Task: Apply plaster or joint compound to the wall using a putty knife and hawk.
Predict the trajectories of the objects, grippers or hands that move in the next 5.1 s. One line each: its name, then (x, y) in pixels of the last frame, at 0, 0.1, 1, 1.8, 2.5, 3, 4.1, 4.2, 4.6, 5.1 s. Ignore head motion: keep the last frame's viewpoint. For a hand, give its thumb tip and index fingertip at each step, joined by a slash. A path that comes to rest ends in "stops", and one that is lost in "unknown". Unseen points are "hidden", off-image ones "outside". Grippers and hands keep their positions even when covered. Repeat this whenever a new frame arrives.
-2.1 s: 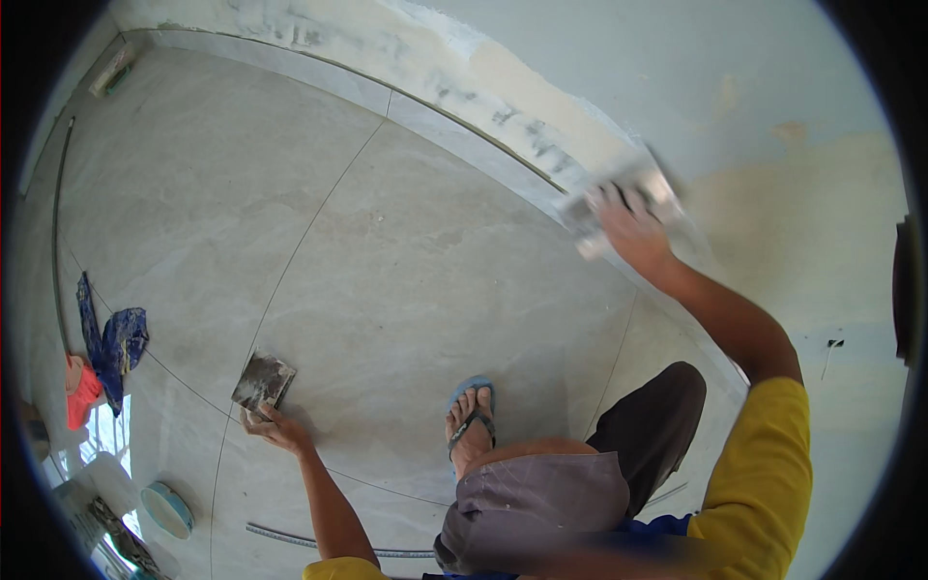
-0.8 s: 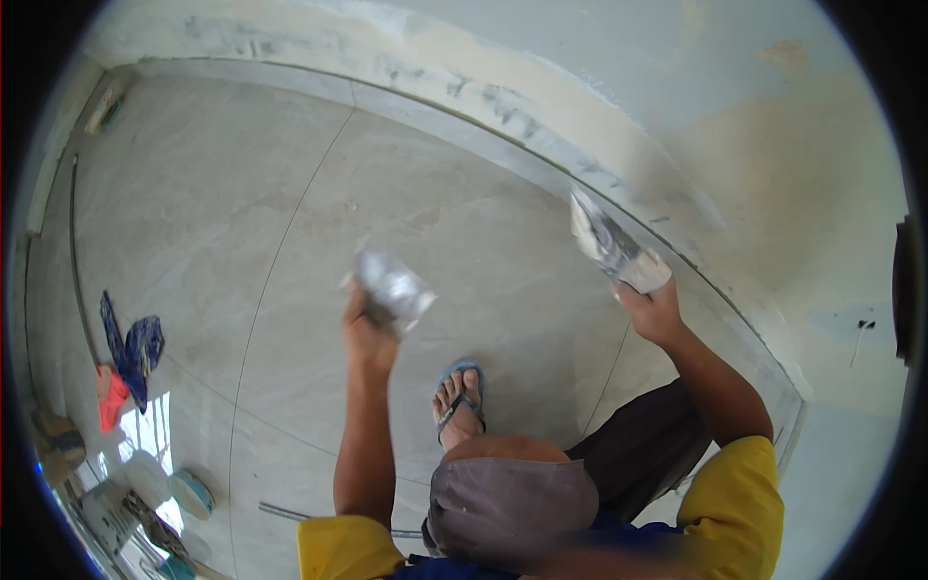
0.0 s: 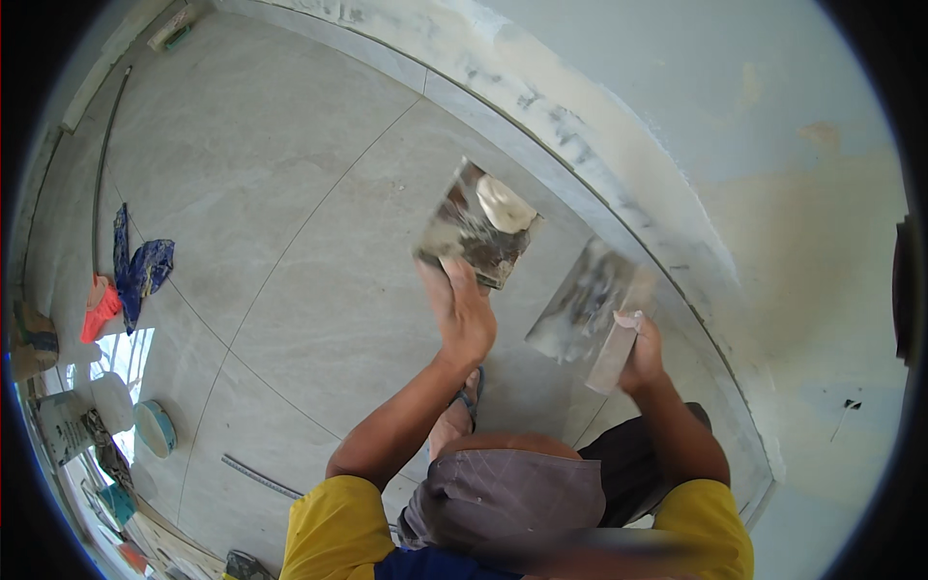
wide rectangular plastering trowel: (590, 310) (585, 340) (496, 4) (541, 76) (492, 7) (668, 173) (652, 147) (685, 190) (744, 290) (610, 125)
small square metal putty scraper: (478, 223) (553, 266) (265, 325) (268, 331) (266, 327) (263, 328) (260, 327) stops
left hand: (453, 264)/(453, 234) (491, 284)/(496, 255) (246, 335)/(244, 331) (249, 340)/(246, 338) (247, 335)/(243, 333) (243, 338)/(240, 335) (239, 336)/(236, 333) (238, 336)/(235, 332) (235, 331)/(232, 329) (237, 329)/(243, 327)
right hand: (619, 317)/(598, 303) (613, 323)/(588, 311) (500, 31)/(473, 12) (534, 91)/(519, 69) (479, 23)/(468, 4) (666, 194)/(647, 165) (649, 168)/(626, 140) (680, 211)/(660, 181) (737, 304)/(728, 278) (600, 149)/(577, 121)

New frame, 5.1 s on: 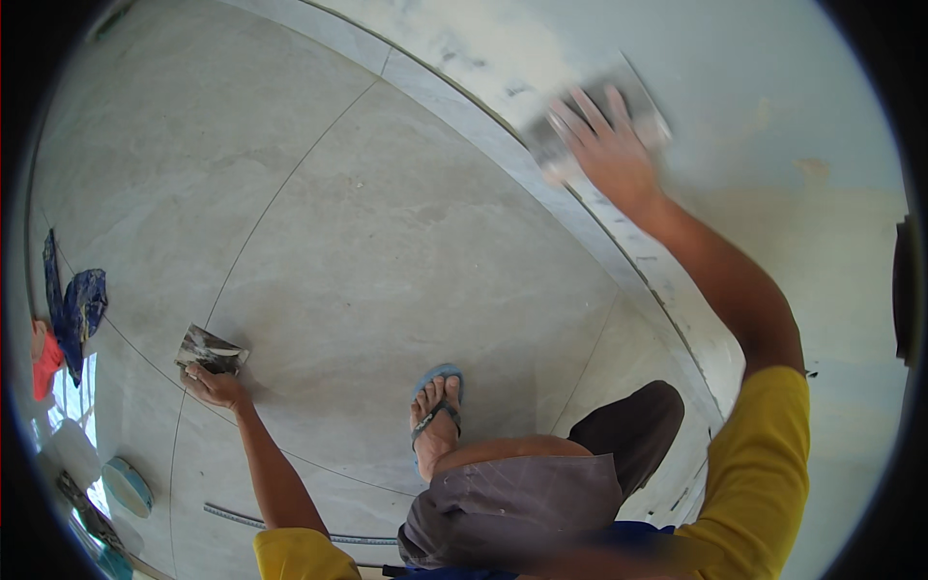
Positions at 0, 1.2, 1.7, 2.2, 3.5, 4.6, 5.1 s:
wide rectangular plastering trowel: (597, 122) (687, 276) (708, 357) (644, 321) (513, 24) outside outside
small square metal putty scraper: (210, 352) (214, 355) (468, 290) (596, 306) (225, 345) (240, 351) (241, 346)
left hand: (188, 366)/(193, 361) (200, 355)/(206, 343) (463, 275)/(468, 264) (600, 296)/(599, 281) (207, 360)/(212, 349) (222, 365)/(230, 359) (223, 360)/(232, 354)
right hand: (584, 146)/(563, 116) (672, 293)/(671, 268) (702, 366)/(707, 348) (643, 341)/(643, 322) (498, 54)/(475, 27) (445, 11)/outside outside

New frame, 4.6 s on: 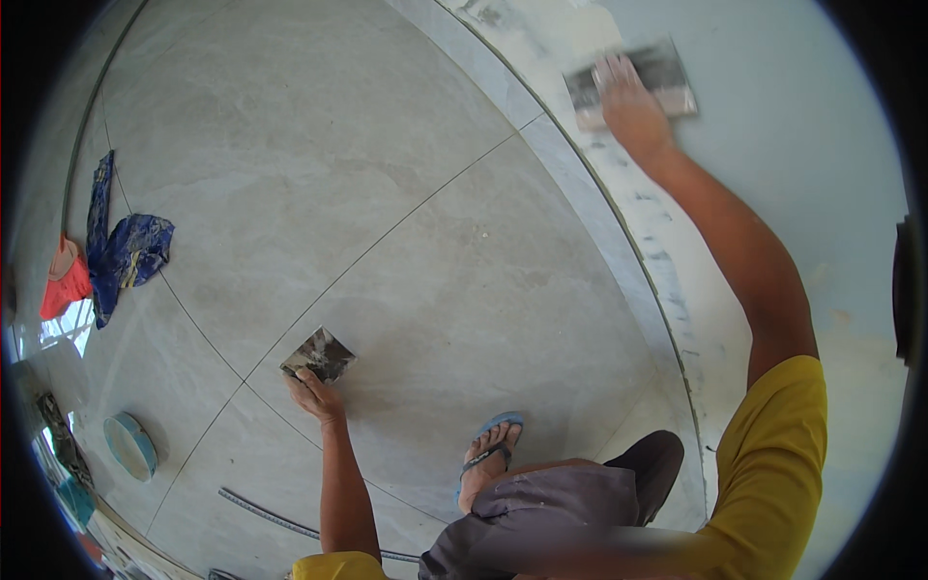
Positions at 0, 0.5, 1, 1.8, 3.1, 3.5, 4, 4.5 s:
wide rectangular plastering trowel: (629, 86) (613, 26) (676, 218) (718, 308) (701, 297) (724, 381) (684, 232) (658, 158)
small square metal putty scraper: (319, 357) (322, 353) (318, 356) (313, 349) (306, 348) (295, 346) stops
left hand: (299, 368)/(303, 360) (303, 364)/(307, 357) (300, 368)/(303, 362) (296, 362)/(294, 352) (287, 363)/(282, 348) (276, 359)/(271, 342) (283, 358)/(279, 343) (281, 362)/(280, 346)
right hand: (615, 102)/(604, 71) (593, 39)/(590, 15) (664, 240)/(655, 209) (709, 323)/(705, 298) (688, 315)/(682, 289) (714, 390)/(715, 369) (663, 256)/(662, 228) (639, 182)/(643, 156)

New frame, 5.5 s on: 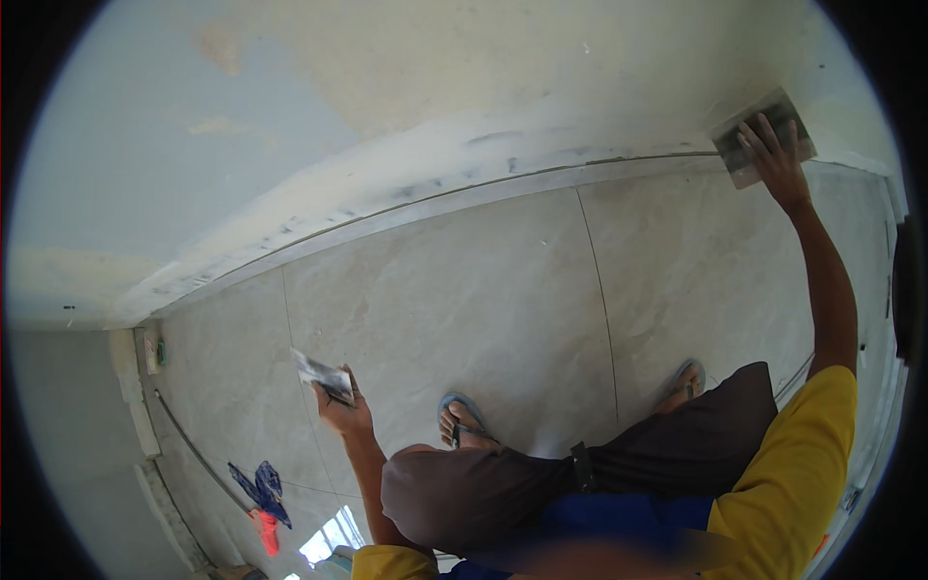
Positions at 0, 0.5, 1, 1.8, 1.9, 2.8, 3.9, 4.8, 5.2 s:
wide rectangular plastering trowel: (764, 139) (824, 438) hidden hidden hidden hidden hidden hidden hidden
small square metal putty scraper: (323, 377) (529, 405) hidden hidden hidden hidden hidden hidden hidden
left hand: (311, 384)/(314, 366) (491, 398)/(520, 379) unknown
right hand: (757, 161)/(742, 129) (804, 477)/(847, 396) unknown

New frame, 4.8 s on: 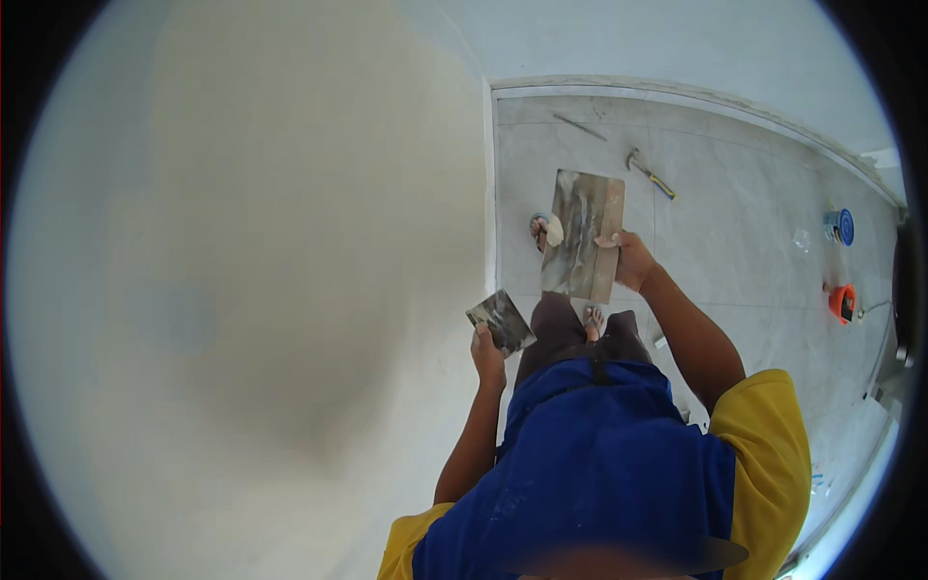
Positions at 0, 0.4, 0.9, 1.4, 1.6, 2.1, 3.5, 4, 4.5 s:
wide rectangular plastering trowel: (583, 235) (543, 178) (486, 139) (468, 182) (475, 142) (481, 221) (479, 206) (467, 119) (472, 96)
small square metal putty scraper: (500, 323) (542, 302) (553, 294) (552, 288) (550, 287) (549, 301) (543, 299) stops
left hand: (479, 323)/(492, 318) (531, 289)/(534, 305) (539, 287)/(537, 298) (537, 280)/(534, 293) (537, 280)/(532, 292) (534, 294)/(533, 302) (529, 291)/(528, 300) stops
right hand: (602, 243)/(582, 233) (546, 184)/(540, 185) (491, 156)/(487, 153) (481, 197)/(478, 172) (489, 154)/(484, 134) (491, 232)/(484, 212) (491, 216)/(480, 195) (480, 134)/(476, 114) (486, 111)/(481, 95)

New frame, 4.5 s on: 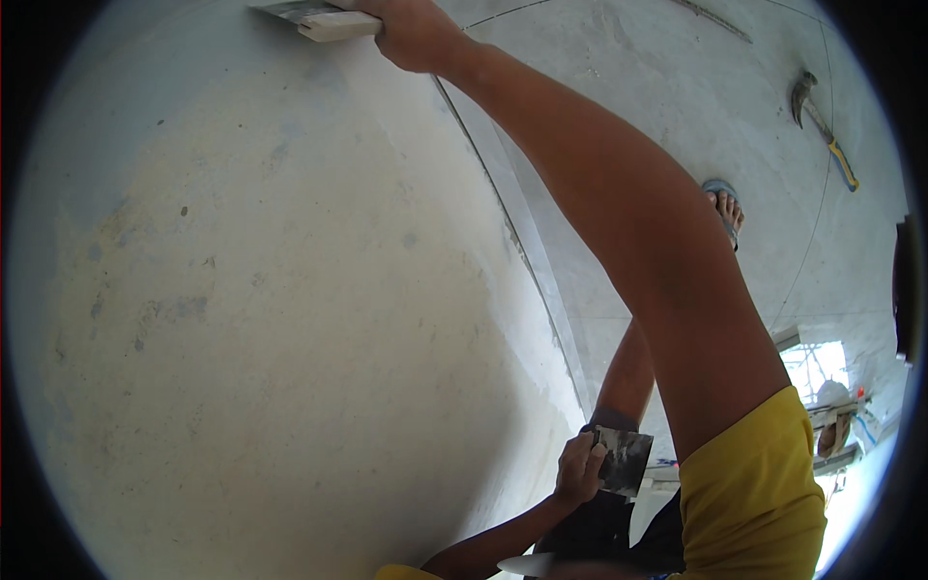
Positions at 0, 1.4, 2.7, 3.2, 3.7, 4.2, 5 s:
wide rectangular plastering trowel: (316, 19) (667, 328) (477, 249) (544, 342) (485, 348) (506, 309) (503, 313)
small square metal putty scraper: (622, 461) (561, 386) (595, 456) (592, 456) (592, 457) (593, 458) (618, 462)
left hand: (600, 447)/(598, 442) (556, 403)/(553, 375) (584, 462)/(586, 457) (580, 462)/(581, 455) (581, 461)/(581, 457) (580, 463)/(582, 454) (609, 469)/(607, 465)
right hand: (390, 26)/outside (663, 359)/(652, 331) (504, 261)/(485, 236) (555, 359)/(547, 335) (517, 367)/(509, 343) (527, 317)/(510, 298) (523, 342)/(518, 317)

